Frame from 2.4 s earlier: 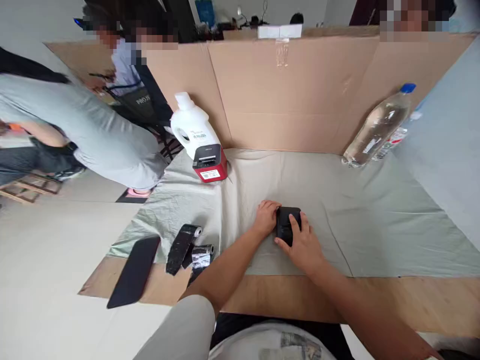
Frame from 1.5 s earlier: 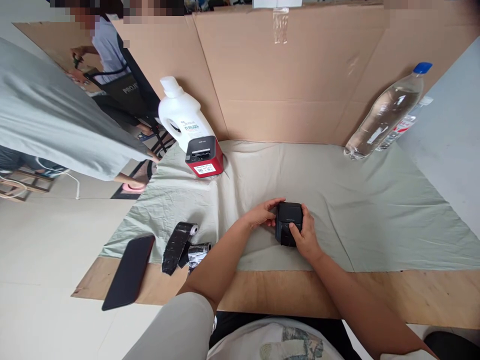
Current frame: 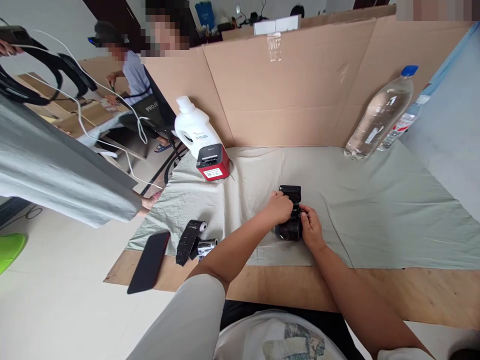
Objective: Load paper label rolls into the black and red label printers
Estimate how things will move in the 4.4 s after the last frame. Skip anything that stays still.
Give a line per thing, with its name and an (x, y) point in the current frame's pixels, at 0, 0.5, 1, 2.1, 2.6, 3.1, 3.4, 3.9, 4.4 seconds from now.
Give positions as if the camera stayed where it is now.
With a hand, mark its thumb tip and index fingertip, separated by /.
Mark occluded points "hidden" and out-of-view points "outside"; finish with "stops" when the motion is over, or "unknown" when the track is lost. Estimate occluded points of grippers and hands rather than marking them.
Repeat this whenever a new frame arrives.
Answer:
black paper label roll: (293, 214) (291, 218) (222, 253) (220, 239) stops
black paper label roll: (206, 247) (206, 247) (206, 247) (263, 242) (290, 218) (292, 216) (290, 217) hidden hidden
left hand: (289, 216)/(290, 214) (287, 215)/(289, 207) (223, 246)/(226, 239) (268, 235)/(275, 226) (292, 214)/(295, 207) (293, 212)/(293, 208) (289, 194)/(290, 191) (281, 210)/(287, 202) (283, 224)/(288, 209)
right hand: (303, 213)/(299, 207) (304, 213)/(299, 207) (302, 213)/(298, 208) (292, 219)/(299, 206) (293, 224)/(298, 208) (299, 221)/(294, 220) (301, 224)/(293, 222) (307, 219)/(299, 215) (304, 222)/(294, 215)

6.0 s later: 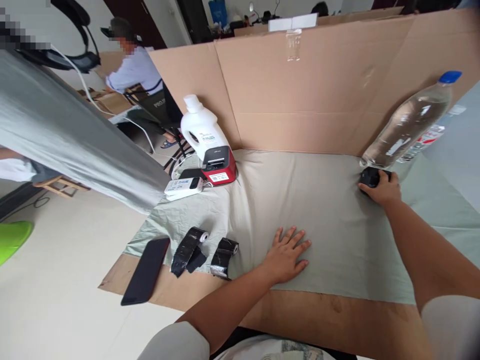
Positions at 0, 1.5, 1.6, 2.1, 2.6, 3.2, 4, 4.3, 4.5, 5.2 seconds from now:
red and black label printer: (219, 166) (231, 164) (243, 166) (299, 220) stops
thin black label roll remnant: hidden hidden hidden hidden hidden hidden (304, 229) (303, 226) (303, 223) (210, 238)
left hand: (309, 263)/(312, 242) (218, 164)/(219, 159) (229, 170)/(228, 161) (284, 230)/(276, 213) (284, 232)/(278, 215) (281, 233)/(289, 208) (284, 220)/(291, 204) (300, 223)/(300, 219) (299, 222)/(299, 217) (213, 231)/(217, 222)

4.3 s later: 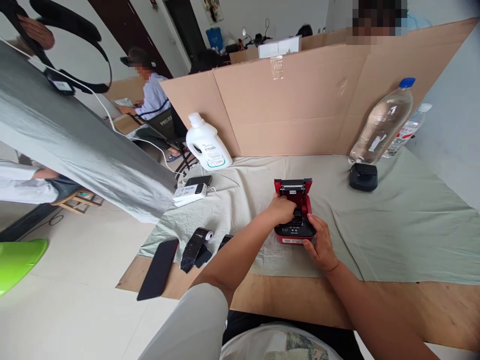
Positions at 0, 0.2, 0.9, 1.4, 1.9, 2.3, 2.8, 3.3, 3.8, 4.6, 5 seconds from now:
black paper label roll with long tail: (196, 246) (196, 246) (196, 246) (202, 233) (220, 256) (294, 218) (294, 214) (296, 215) (295, 214) (294, 214) hidden
thin black label roll remnant: (295, 217) (296, 215) (214, 233) (214, 232) stops
left hand: (293, 215)/(294, 212) (293, 215)/(293, 212) (216, 228)/(220, 221) (196, 241)/(204, 220) (219, 257)/(235, 243) (288, 214)/(298, 207) (291, 214)/(294, 206) (295, 217)/(294, 210) (288, 213)/(294, 210) (291, 193)/(294, 191) (284, 213)/(291, 198)
right hand: (304, 239)/(309, 218) (305, 237)/(308, 218) (303, 238)/(306, 219) (304, 237)/(306, 218) (301, 236)/(304, 218) (299, 240)/(301, 228) (304, 239)/(296, 232) (303, 239)/(295, 232) (304, 240)/(297, 233) stops

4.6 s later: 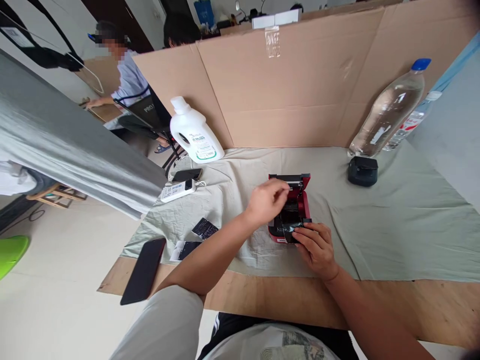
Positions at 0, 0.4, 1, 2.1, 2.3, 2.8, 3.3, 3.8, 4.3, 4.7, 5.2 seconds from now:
black label printer: (362, 171) (362, 171) (362, 171) (362, 171) (362, 171) (362, 171) (362, 171) (358, 167) (340, 177) (293, 225) (293, 227)
red and black label printer: (289, 210) (291, 211) (290, 213) (289, 210) (275, 203) (218, 162) stops
left hand: (287, 191)/(291, 189) (280, 214)/(287, 196) (282, 231)/(282, 214) (267, 209)/(270, 199) (255, 197)/(261, 194) (204, 157)/(210, 157) (203, 157)/(201, 154) (295, 228)/(291, 210) (294, 239)/(292, 221) (277, 230)/(282, 218) (276, 227)/(280, 210)
right hand: (299, 242)/(293, 236) (299, 242)/(295, 236) (290, 239)/(306, 214) (314, 246)/(309, 213) (307, 247)/(305, 214) (298, 234)/(296, 214) (294, 233)/(291, 218) (341, 170)/(352, 160) (333, 184)/(349, 171) (284, 238)/(297, 217) (297, 232)/(298, 233)

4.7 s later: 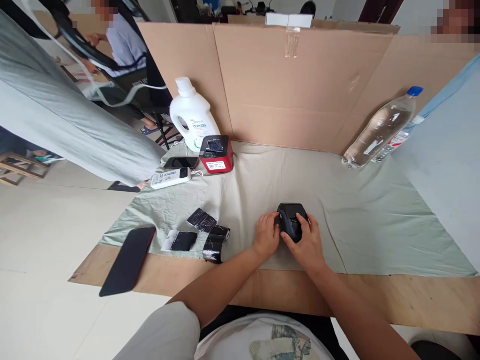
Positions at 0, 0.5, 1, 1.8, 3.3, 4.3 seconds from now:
left hand: (276, 225)/(281, 214) (274, 222)/(279, 206) (278, 219)/(280, 202) (279, 219)/(280, 204) (293, 214)/(292, 216) (196, 255)/(206, 241)
right hand: (283, 233)/(296, 214) (295, 227)/(295, 229) (294, 228)/(303, 211) (296, 226)/(303, 214) (305, 224)/(301, 213) (306, 224)/(301, 214)

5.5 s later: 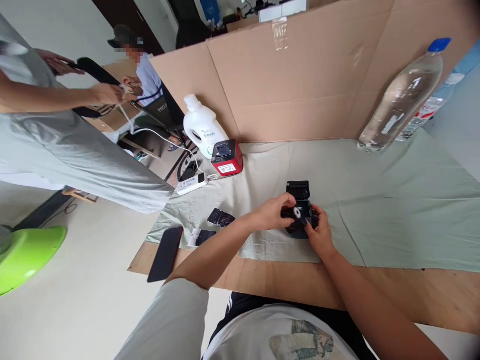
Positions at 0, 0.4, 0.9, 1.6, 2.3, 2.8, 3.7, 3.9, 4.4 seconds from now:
black label printer: (299, 211) (302, 210) (302, 209) (302, 210) (301, 214) (296, 214) (371, 158) (374, 161) (374, 161)
black paper label roll: (295, 215) (303, 210) (303, 212) (300, 214) hidden hidden hidden hidden hidden
left hand: (291, 220)/(296, 206) (301, 210)/(302, 201) (300, 211)/(305, 205) (292, 193)/(295, 181) (297, 221)/(302, 211) (270, 212)/(276, 205) (296, 228)/(301, 217) (291, 238)/(295, 220) (212, 156)/(214, 155)
right hand: (304, 219)/(312, 205) (301, 221)/(311, 210) (305, 224)/(304, 219) (303, 223)/(308, 230) (300, 222)/(303, 212) (285, 229)/(296, 205) (360, 165)/(380, 154) (332, 164)/(338, 155) (232, 169)/(235, 152)

